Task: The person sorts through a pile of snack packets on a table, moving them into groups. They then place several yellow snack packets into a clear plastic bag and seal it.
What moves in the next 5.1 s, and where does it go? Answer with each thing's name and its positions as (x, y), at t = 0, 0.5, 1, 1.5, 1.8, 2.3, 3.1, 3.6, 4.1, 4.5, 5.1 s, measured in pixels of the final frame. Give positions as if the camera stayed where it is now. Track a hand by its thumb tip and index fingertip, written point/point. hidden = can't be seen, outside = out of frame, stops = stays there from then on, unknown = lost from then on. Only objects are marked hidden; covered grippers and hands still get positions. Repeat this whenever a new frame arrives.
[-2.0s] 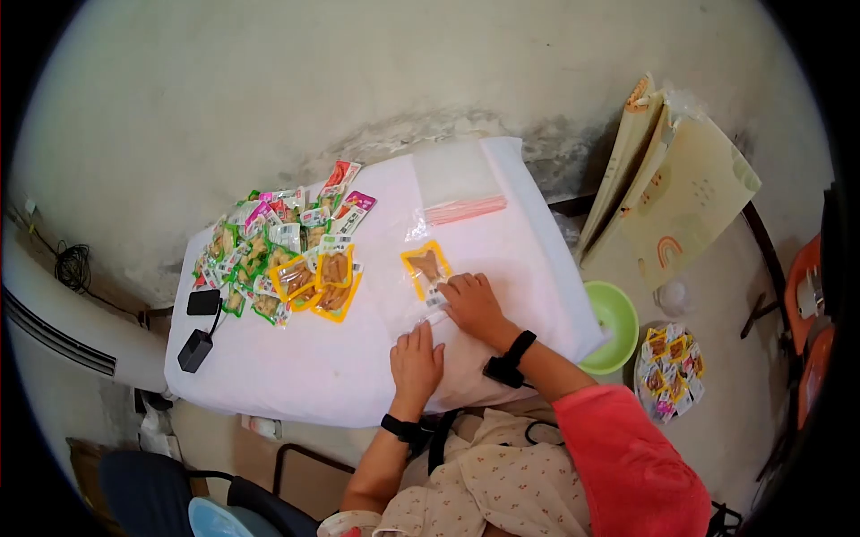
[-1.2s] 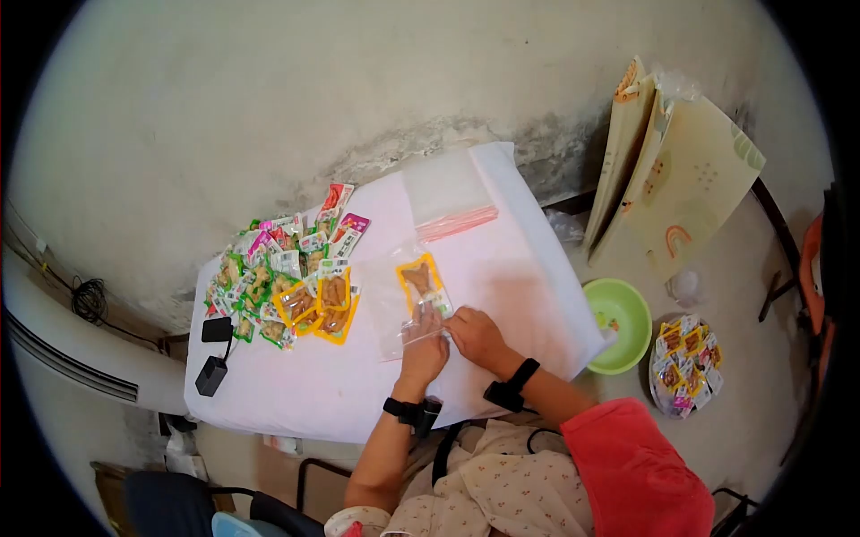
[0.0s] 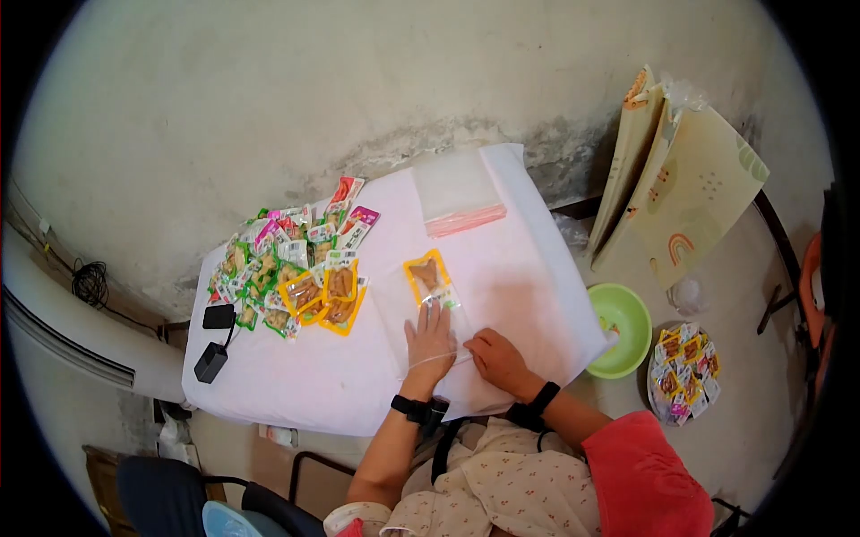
yellow snack packet: (341, 277) (341, 277) (341, 276) (363, 302) (457, 360) (485, 396) (432, 356) (413, 349) (414, 344) (413, 337) (407, 330)
left hand: (449, 331)/(443, 306) (453, 379)/(454, 358) (332, 288)/(337, 282) (345, 336)/(349, 322) (403, 372)/(412, 357) (407, 374)/(403, 362) (413, 374)/(414, 365) (422, 387)/(423, 379) (455, 402)/(443, 374) (449, 403)/(438, 375) (412, 375)/(410, 374)
right hand: (474, 350)/(469, 343) (472, 348)/(469, 342) (471, 349)/(470, 345) (469, 324)/(476, 296) (469, 333)/(463, 319) (498, 375)/(490, 369) (457, 378)/(449, 352) (451, 374)/(449, 359) (460, 363)/(454, 357) (457, 364)/(451, 356) (431, 360)/(431, 355)

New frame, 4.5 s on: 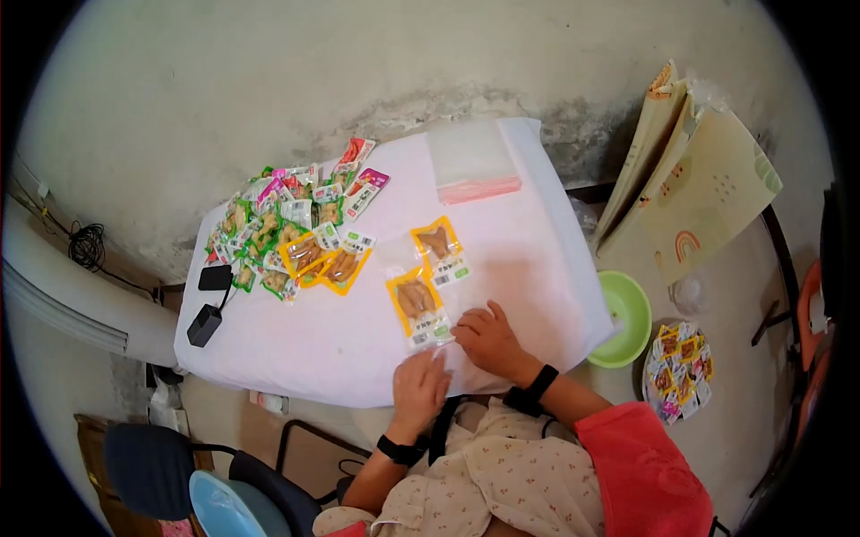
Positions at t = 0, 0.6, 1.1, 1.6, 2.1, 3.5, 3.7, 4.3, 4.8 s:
yellow snack packet: (419, 306) (413, 298) (399, 272) stops
yellow snack packet: (347, 263) (347, 263) (347, 263) (347, 263) (344, 262) (516, 347) (507, 362) (449, 306) (447, 281)
left hand: (451, 378)/(442, 348) (415, 347)/(412, 345) (417, 345)/(415, 345) (416, 344)/(414, 345) (358, 294)/(341, 276) (441, 350)/(433, 326) (445, 341)/(442, 328) (444, 327)/(443, 321) (442, 330)/(442, 324)
right hand: (462, 337)/(457, 329) (436, 332)/(437, 326) (426, 303)/(426, 302) (423, 300)/(423, 300) (477, 322)/(474, 318) (532, 347)/(524, 343) (528, 359)/(519, 352) (468, 317)/(455, 319) (450, 308)/(440, 306)

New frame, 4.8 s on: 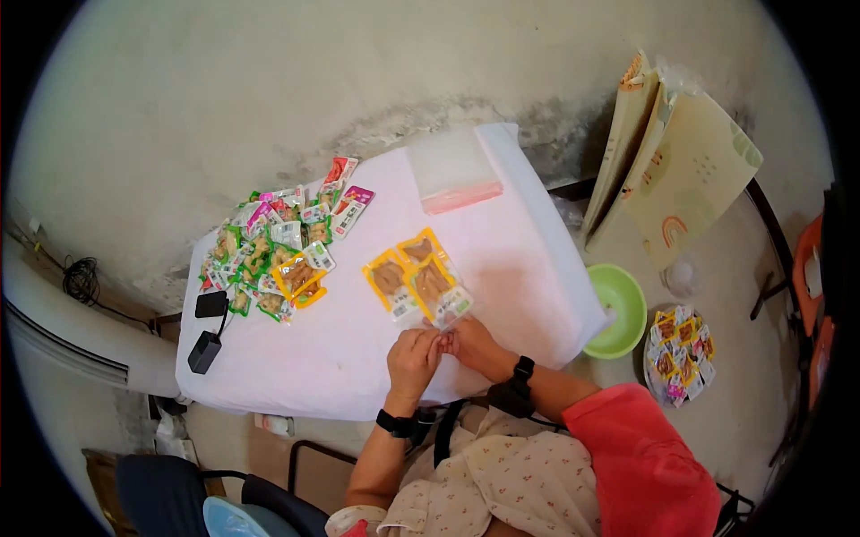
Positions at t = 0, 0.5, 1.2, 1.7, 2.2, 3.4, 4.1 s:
yellow snack packet: (438, 289) (434, 275) (430, 278) (428, 270) (426, 266) stops
yellow snack packet: (301, 270) (301, 270) (301, 270) (301, 270) (301, 270) (301, 268) (430, 343)
left hand: (437, 337)/(436, 330) (429, 333)/(428, 326) (438, 326)/(436, 298) (433, 315)/(436, 289) (430, 302)/(429, 277) (331, 286)/(325, 273) (436, 379)/(436, 361)
right hand: (443, 315)/(434, 314) (439, 301)/(430, 302) (465, 333)/(465, 314) (473, 306)/(466, 294) (474, 310)/(465, 301) (485, 301)/(478, 277) (444, 344)/(436, 338)

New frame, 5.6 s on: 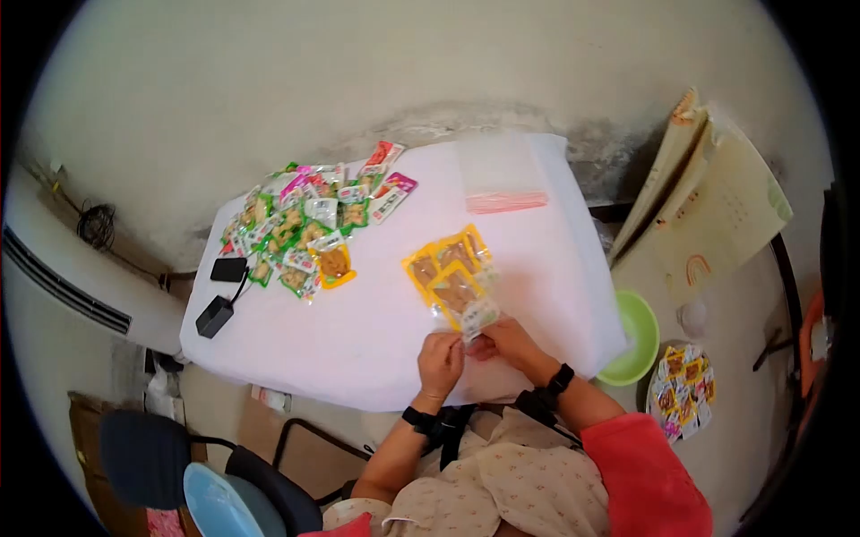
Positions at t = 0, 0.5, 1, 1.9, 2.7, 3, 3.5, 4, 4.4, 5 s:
clear zip bag: (454, 283) (455, 283) (454, 282) (459, 291) (468, 286) stops
yellow snack packet: (462, 298) (445, 288) (439, 279) (440, 279) (440, 279) (440, 279) (440, 279) hidden hidden hidden
yellow snack packet: (332, 260) (332, 260) (332, 260) (334, 256) (483, 340) (521, 360) (516, 351) (489, 298) (496, 299) (499, 289)
left hand: (458, 339)/(458, 333) (458, 339)/(459, 334) (459, 341)/(461, 335) (350, 267)/(319, 256) (440, 334)/(447, 328) (482, 353)/(491, 337) (485, 326)/(488, 314) (484, 332)/(488, 320) (504, 364)/(514, 344) (505, 329)/(508, 302)
right hand: (476, 322)/(468, 329) (465, 317)/(460, 315) (452, 302)/(445, 307) (502, 345)/(492, 340) (541, 333)/(508, 344) (538, 356)/(524, 343) (523, 346)/(518, 339) (496, 311)/(493, 289) (499, 314)/(494, 297) (506, 308)/(496, 304)

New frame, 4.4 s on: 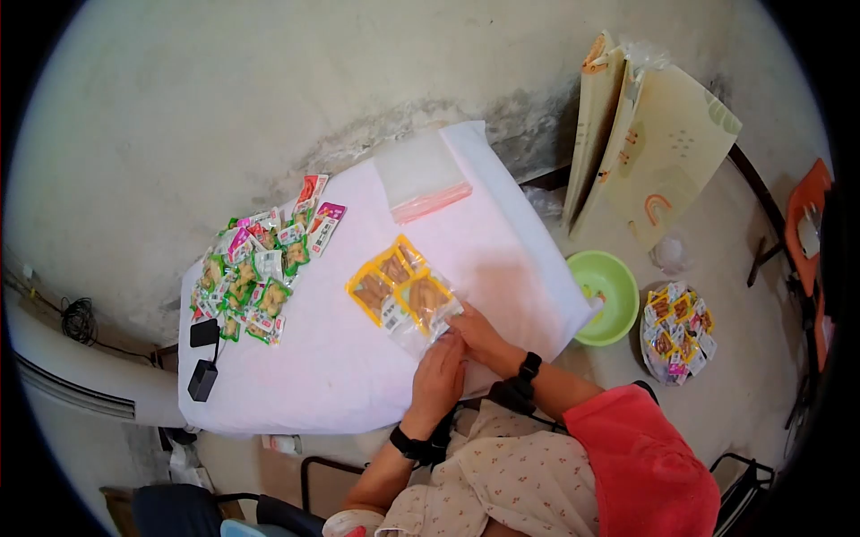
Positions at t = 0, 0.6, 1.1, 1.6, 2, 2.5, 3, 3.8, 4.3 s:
clear zip bag: (408, 294) (409, 292) (407, 288) (405, 289) (406, 291) (406, 293) (410, 301) (418, 314) (407, 312)
yellow snack packet: (430, 302) (431, 291) (425, 284) (420, 276) (418, 270) (414, 269) (416, 277) (416, 277) (425, 289)
left hand: (460, 360)/(462, 340) (454, 327)/(448, 300) (446, 309)/(441, 284) (440, 298)/(426, 272) (428, 285)/(424, 268) (434, 297)/(427, 279) (446, 361)/(439, 338) (409, 380)/(408, 374) (361, 358)/(360, 355)
right hand: (443, 313)/(437, 298) (452, 306)/(442, 304) (466, 296)/(464, 283) (464, 308)/(455, 297) (463, 312)/(455, 303) (467, 312)/(457, 305) (474, 323)/(467, 316) (490, 337)/(482, 331) (466, 312)/(464, 308)

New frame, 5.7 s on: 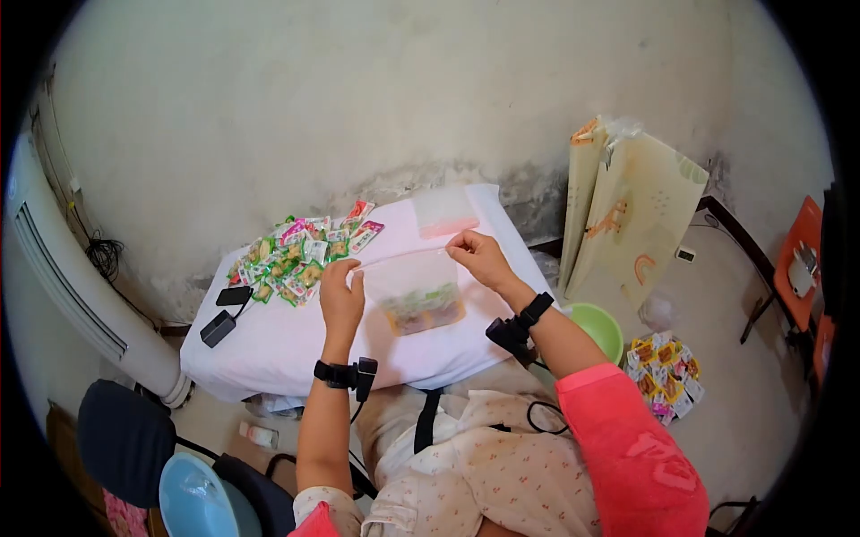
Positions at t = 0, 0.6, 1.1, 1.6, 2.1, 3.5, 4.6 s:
left hand: (362, 269)/(357, 263) (426, 256)/(422, 251) (421, 257)/(416, 253) (422, 258)/(416, 255) (428, 259)/(424, 255) (424, 260)/(421, 258) (414, 257)/(412, 257)
right hand: (448, 248)/(448, 248) (443, 247)/(444, 247) (436, 252)/(437, 250) (437, 252)/(438, 250) (437, 253)/(438, 252) (436, 255)/(438, 254) (428, 254)/(430, 253)

